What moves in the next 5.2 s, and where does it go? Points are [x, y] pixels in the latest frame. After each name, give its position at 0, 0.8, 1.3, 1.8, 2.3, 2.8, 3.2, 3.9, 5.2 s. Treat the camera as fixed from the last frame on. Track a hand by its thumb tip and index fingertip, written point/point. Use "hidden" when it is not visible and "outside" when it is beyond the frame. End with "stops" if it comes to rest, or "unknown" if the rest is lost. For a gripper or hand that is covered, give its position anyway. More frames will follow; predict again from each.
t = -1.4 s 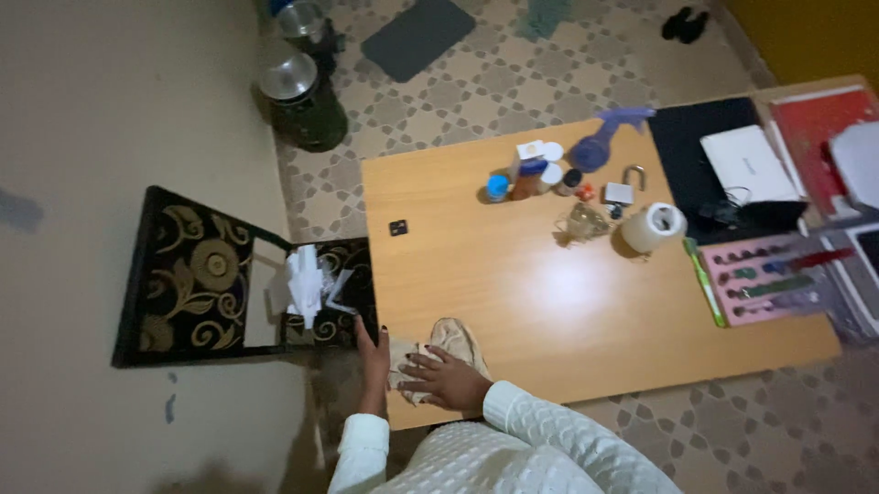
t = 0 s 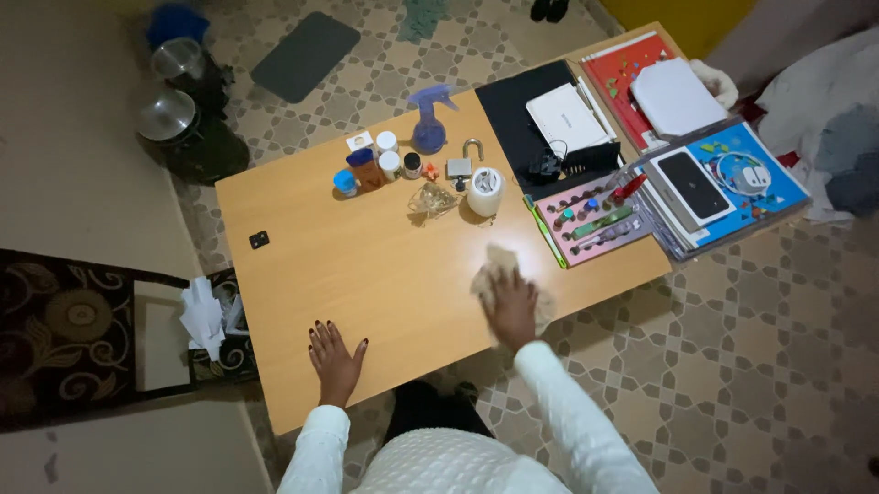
beige cleaning cloth: [508, 284] [538, 285] [542, 288] [519, 281] [476, 285] [395, 306] [437, 317] [396, 278] [517, 288]
right hand: [480, 296]/[490, 269] [511, 296]/[511, 271] [515, 290]/[525, 266] [494, 281]/[506, 252] [442, 282]/[454, 252] [362, 321]/[361, 291] [412, 339]/[405, 309] [362, 280]/[371, 251] [498, 283]/[520, 259]

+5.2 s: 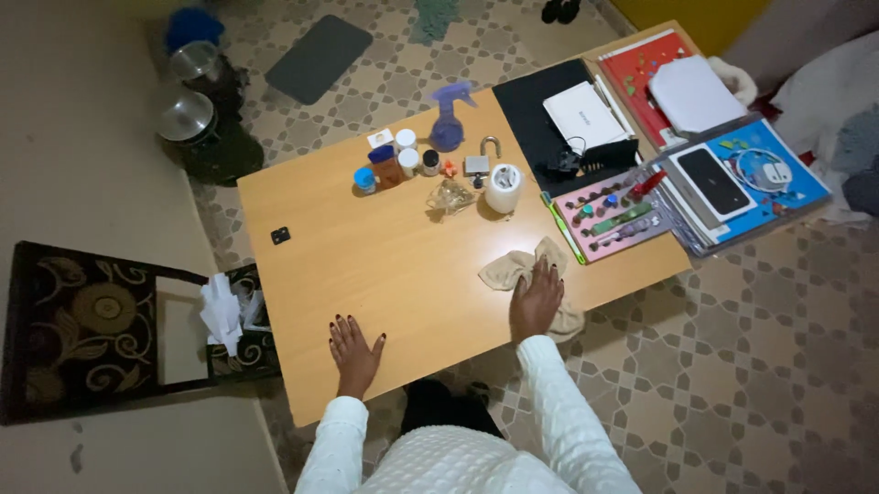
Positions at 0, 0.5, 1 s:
beige cleaning cloth: [536, 284] [522, 299] [538, 293]
left hand: [385, 335]/[348, 313] [385, 337]/[347, 316] [405, 321]/[380, 294]
right hand: [516, 279]/[538, 256] [511, 312]/[510, 294] [497, 290]/[528, 258]

